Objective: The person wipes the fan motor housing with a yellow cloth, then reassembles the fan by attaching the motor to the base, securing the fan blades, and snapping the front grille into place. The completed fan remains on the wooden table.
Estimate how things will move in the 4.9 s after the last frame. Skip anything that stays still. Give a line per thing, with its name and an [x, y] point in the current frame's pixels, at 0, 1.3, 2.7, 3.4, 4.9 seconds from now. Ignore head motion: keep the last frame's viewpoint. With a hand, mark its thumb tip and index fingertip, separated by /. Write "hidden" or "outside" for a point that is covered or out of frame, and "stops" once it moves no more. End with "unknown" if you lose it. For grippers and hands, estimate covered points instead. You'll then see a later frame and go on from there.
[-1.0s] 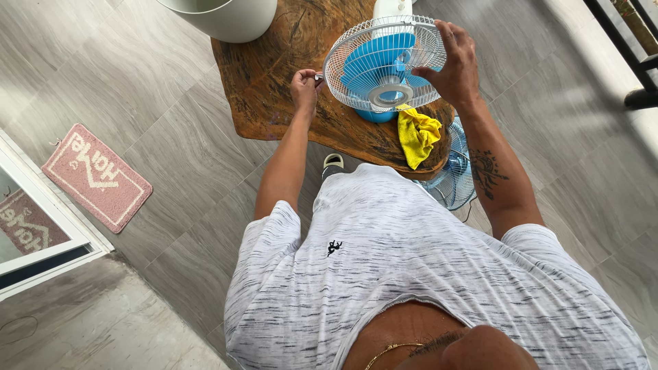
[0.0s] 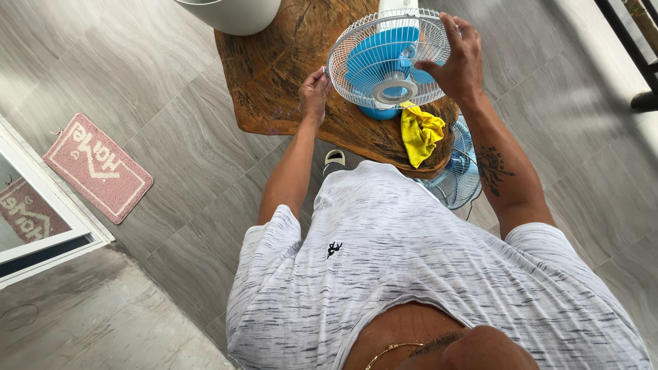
white desk fan with blue blades and base: [390, 60] [390, 55] [366, 54] [334, 63] [311, 51]
yellow cloth: [419, 134] [419, 134] [419, 134] [419, 134] [425, 116]
left hand: [324, 74]/[326, 66] [403, 66]/[399, 2] [354, 65]/[361, 2] [320, 72]/[323, 6] [411, 124]/[409, 84]
right hand: [416, 67]/[441, 16] [418, 90]/[386, 89] [384, 73]/[401, 8] [321, 71]/[328, 9] [418, 123]/[422, 111]

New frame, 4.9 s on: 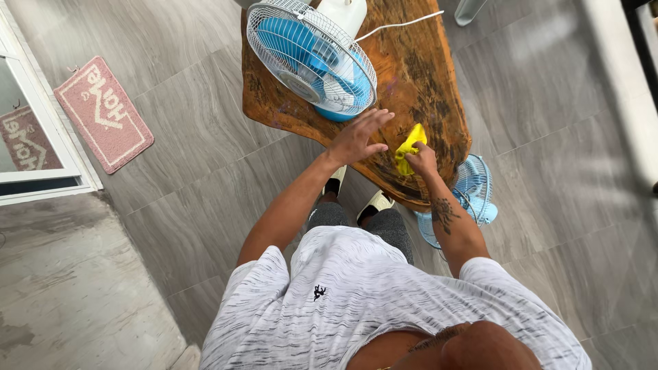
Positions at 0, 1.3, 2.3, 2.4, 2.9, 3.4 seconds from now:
yellow cloth: [411, 147] outside outside outside outside hidden
left hand: [388, 152]/[393, 114] outside [269, 30]/outside [262, 35]/outside [155, 196]/[101, 193] outside
right hand: [405, 151]/[412, 141] outside [289, 22]/outside [281, 27]/outside [169, 177]/[131, 128] [139, 369]/[94, 352]

